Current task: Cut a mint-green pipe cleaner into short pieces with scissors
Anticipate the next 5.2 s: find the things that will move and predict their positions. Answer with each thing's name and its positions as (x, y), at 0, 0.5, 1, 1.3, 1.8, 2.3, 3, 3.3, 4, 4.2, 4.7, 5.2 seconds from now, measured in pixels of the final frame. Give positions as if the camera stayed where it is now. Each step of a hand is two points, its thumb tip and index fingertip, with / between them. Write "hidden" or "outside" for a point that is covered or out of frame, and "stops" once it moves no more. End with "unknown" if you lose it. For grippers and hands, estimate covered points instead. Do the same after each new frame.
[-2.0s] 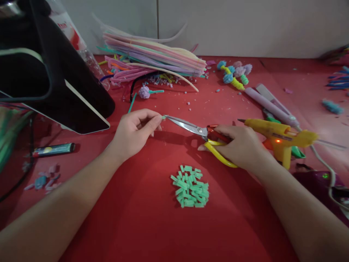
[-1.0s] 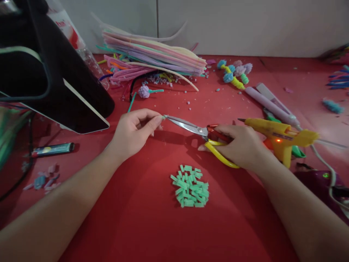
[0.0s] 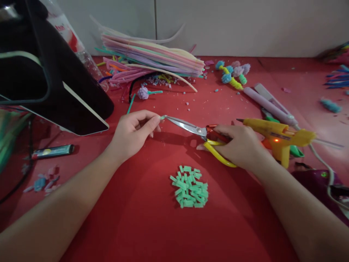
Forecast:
left hand: (158, 119)/(160, 126) (159, 122)/(159, 129) (159, 121)/(159, 129) (159, 121)/(160, 129) (157, 119)/(158, 128) (158, 120)/(159, 130) (158, 120)/(157, 131) stops

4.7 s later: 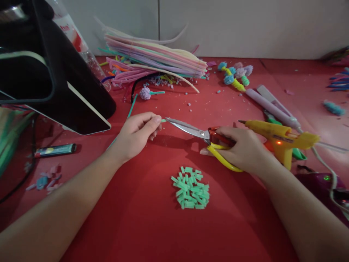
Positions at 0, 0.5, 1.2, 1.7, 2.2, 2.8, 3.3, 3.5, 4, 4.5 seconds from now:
scissors with yellow and red handles: (207, 135) (206, 135) (205, 135) (206, 132) (205, 133) (205, 133) (206, 132) (206, 132) (210, 129) (208, 128)
short mint-green pipe cleaner: (163, 121) (164, 122) (162, 121) (143, 112) hidden hidden hidden hidden hidden (145, 126)
small mint-green pipe cleaner snippet: hidden hidden hidden (155, 114) (155, 114) hidden hidden hidden hidden (185, 170)
left hand: (160, 119)/(159, 132) (160, 119)/(158, 133) (160, 117)/(159, 133) (139, 106)/(139, 123) (149, 118)/(154, 106) (147, 126)/(151, 125) (148, 126)/(152, 122) (157, 127)/(159, 126) (164, 123)/(162, 132) (179, 167)/(182, 170)

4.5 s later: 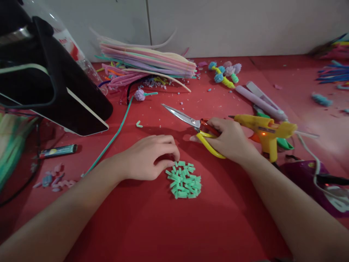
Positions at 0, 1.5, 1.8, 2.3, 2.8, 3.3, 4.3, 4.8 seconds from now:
short mint-green pipe cleaner: (139, 124) (150, 110) (155, 111) (153, 114) (154, 116) stops
left hand: (172, 161)/(175, 163) (151, 113)/(150, 110) (154, 113)/(152, 110) (153, 116)/(152, 114) (151, 115)/(151, 121) (150, 114)/(149, 124) stops

